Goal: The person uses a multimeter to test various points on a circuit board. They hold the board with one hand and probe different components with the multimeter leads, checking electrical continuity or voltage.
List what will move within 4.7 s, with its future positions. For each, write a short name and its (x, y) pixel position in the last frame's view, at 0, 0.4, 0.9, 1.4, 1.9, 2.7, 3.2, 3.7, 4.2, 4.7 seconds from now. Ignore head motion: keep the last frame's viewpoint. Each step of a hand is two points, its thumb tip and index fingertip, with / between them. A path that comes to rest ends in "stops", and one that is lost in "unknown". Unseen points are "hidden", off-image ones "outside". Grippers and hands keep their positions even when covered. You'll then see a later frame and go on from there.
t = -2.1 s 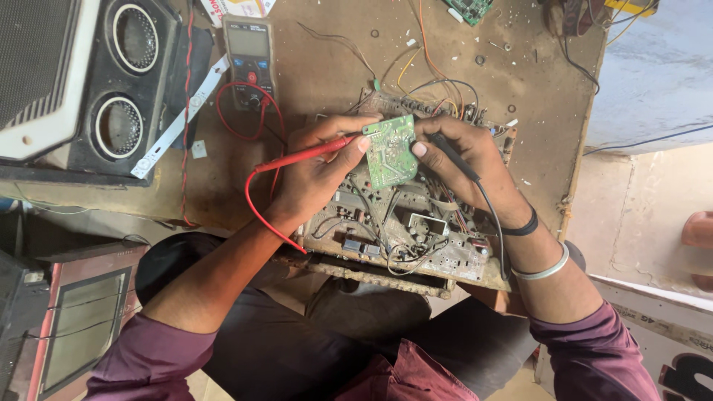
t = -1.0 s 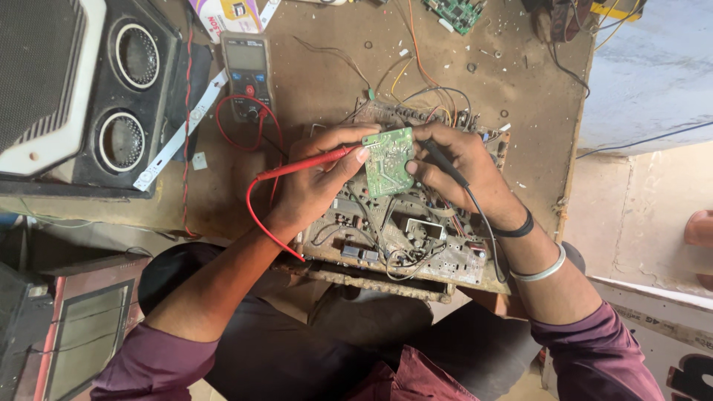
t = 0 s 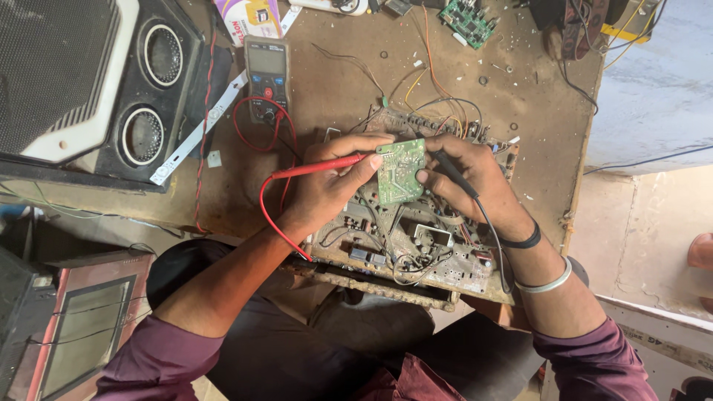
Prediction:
small green circuit board with heatsink: (401, 170) (400, 170) (399, 171) (398, 173) (399, 174) (412, 149) (414, 146) (405, 164) (408, 157) (406, 158)
red multimeter probe: (323, 166) (316, 166) (315, 168) (314, 168) (313, 169) (308, 166) (312, 175) (350, 181) (349, 196) (346, 198)
black multimeter probe: (455, 174) (457, 173) (454, 174) (454, 177) (455, 178) (469, 157) (473, 156) (462, 167) (464, 158) (460, 148)
left hand: (377, 160)/(386, 144) (375, 160)/(386, 147) (372, 158)/(384, 144) (371, 157)/(384, 143) (371, 158)/(385, 145) (350, 134)/(369, 110) (352, 139)/(367, 106) (386, 158)/(397, 130) (386, 166)/(404, 126) (388, 168)/(398, 121)
right hand: (422, 176)/(419, 152) (424, 177)/(419, 153) (422, 176)/(417, 153) (421, 180)/(419, 158) (422, 181)/(419, 160) (434, 153)/(429, 138) (434, 153)/(435, 130) (427, 167)/(425, 143) (424, 167)/(425, 133) (422, 173)/(426, 125)

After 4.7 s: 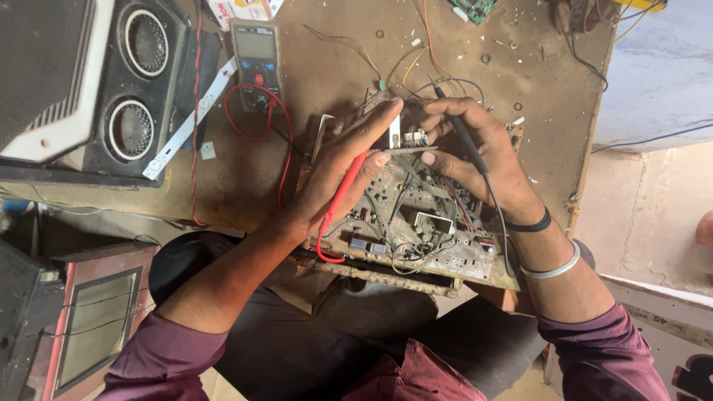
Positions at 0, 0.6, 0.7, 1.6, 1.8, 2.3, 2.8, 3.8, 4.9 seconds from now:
small green circuit board with heatsink: (405, 144) (397, 150) (396, 152) (413, 128) (422, 130) (424, 133) (435, 133) (413, 164) (395, 123)
red multimeter probe: (344, 187) (322, 161) (321, 159) (307, 160) (319, 172) (330, 183) (335, 186) (333, 163) (318, 146)
black multimeter probe: (462, 133) (455, 156) (451, 161) (451, 134) (452, 137) (450, 142) (466, 138) (464, 149) (464, 121)
left hand: (387, 155)/(397, 105) (374, 137)/(390, 116) (372, 136)/(390, 116) (347, 123)/(376, 99) (358, 141)/(390, 113) (379, 157)/(409, 132) (382, 167)/(419, 143) (378, 153)/(381, 132) (351, 130)/(358, 111)
right hand: (424, 160)/(427, 109) (415, 178)/(417, 125) (409, 190)/(415, 116) (409, 181)/(433, 88) (411, 180)/(432, 90) (416, 181)/(437, 87) (426, 184)/(433, 89) (454, 193)/(417, 121) (430, 131)/(422, 89)

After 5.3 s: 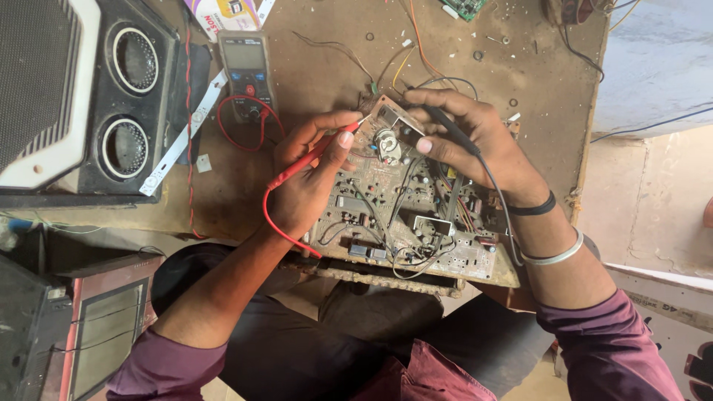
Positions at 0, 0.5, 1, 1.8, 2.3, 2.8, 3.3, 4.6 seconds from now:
small green circuit board with heatsink: (390, 131) (402, 120) (395, 126) (395, 126) (394, 131) (391, 139) (393, 128) (379, 134)
red multimeter probe: (314, 155) (303, 147) (316, 145) (350, 175) (354, 184) (352, 180) (370, 209) (312, 205)
black multimeter probe: (451, 129) (443, 118) (436, 120) (435, 117) (433, 124) (429, 137) (441, 124) (501, 116)
left hand: (345, 137)/(352, 118) (317, 122)/(335, 104) (346, 138)/(342, 110) (381, 167)/(381, 143) (383, 175)/(383, 150) (391, 173)/(388, 155) (382, 169)/(392, 150) (357, 162)/(355, 153)
right hand: (418, 148)/(411, 96) (410, 153)/(420, 95) (406, 156)/(415, 100) (407, 152)/(414, 94) (406, 159)/(410, 100) (404, 166)/(403, 112) (405, 153)/(419, 106) (487, 128)/(482, 82)

